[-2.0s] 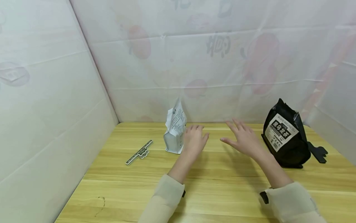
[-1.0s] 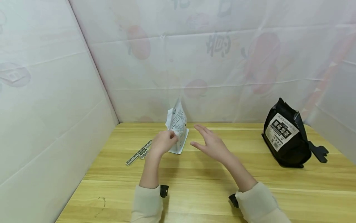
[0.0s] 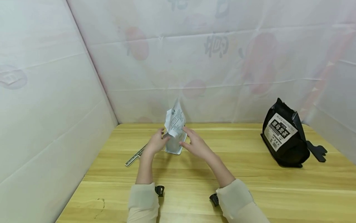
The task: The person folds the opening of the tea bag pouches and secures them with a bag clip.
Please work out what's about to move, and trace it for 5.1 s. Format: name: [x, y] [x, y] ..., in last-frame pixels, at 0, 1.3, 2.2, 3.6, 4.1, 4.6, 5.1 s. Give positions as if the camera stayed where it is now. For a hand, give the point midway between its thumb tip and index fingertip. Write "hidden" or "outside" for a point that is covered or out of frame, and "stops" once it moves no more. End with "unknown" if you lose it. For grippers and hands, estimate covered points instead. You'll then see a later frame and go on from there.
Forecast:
white tea pouch with green characters: [176, 129] [180, 129] [181, 132] [182, 134] stops
left hand: [172, 132] [187, 134] [176, 132] [172, 129] [172, 130] [171, 134] [171, 136]
right hand: [186, 135] [193, 134] [199, 134] [199, 136] [202, 135] [205, 132] [206, 130]

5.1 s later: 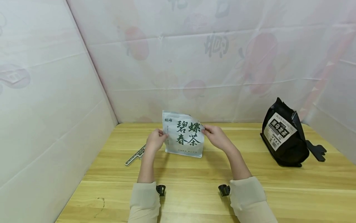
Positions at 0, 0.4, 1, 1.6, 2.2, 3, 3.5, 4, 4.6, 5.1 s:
left hand: [171, 135] [172, 138] [174, 142] [173, 142] [175, 142] [172, 122] [197, 120] [205, 120] [202, 120] [201, 121]
right hand: [206, 130] [207, 128] [208, 128] [211, 133] [210, 131] [210, 122] [208, 123] [206, 125] stops

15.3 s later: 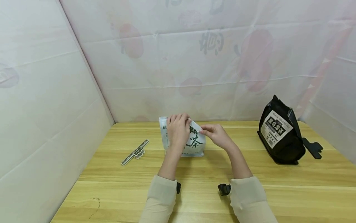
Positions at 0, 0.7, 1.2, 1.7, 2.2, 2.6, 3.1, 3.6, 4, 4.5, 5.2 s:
right hand: [204, 131] [204, 131] [204, 131] [204, 130] [198, 122] [196, 122] [198, 125] [200, 128] [203, 131] stops

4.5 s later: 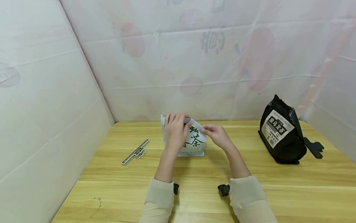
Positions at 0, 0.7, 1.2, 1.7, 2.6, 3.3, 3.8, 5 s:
left hand: [195, 120] [195, 120] [185, 118] [162, 116] [152, 137] [148, 146] [153, 141] [149, 153]

